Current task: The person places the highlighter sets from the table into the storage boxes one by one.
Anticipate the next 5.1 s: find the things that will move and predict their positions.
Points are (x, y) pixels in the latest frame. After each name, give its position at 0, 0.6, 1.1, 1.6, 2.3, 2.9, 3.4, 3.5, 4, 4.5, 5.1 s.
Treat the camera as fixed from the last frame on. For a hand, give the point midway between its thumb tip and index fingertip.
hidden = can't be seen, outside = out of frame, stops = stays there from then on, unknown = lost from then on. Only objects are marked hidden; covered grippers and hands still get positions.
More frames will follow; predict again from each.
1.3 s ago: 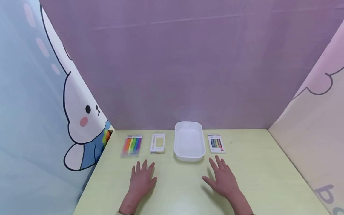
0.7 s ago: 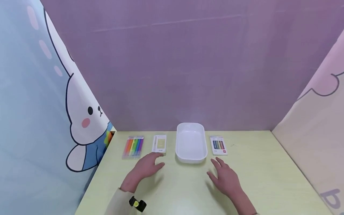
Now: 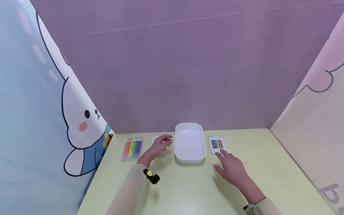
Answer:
right hand: (215, 159) (219, 165) (221, 169) (219, 170) (217, 169) (215, 154) (216, 145) (216, 144) stops

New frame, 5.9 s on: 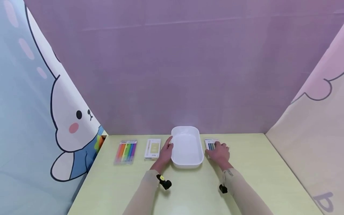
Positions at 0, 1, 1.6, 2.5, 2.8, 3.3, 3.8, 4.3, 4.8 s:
white highlighter box with colored pens pictured: (212, 148) (205, 133) (197, 132) (188, 152) (188, 153) (187, 152) (186, 151) stops
right hand: (211, 147) (204, 133) (194, 132) (186, 140) (187, 142) (183, 149) (182, 148) stops

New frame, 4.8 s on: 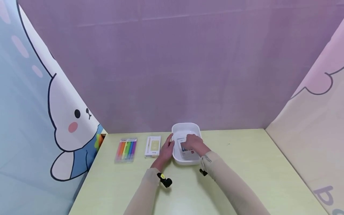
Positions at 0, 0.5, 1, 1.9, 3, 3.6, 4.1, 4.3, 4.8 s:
left hand: (172, 137) (172, 137) (171, 137) (171, 137) (171, 137) (170, 143) (157, 144) (154, 144) (153, 144)
right hand: (184, 143) (191, 136) (195, 134) (199, 138) stops

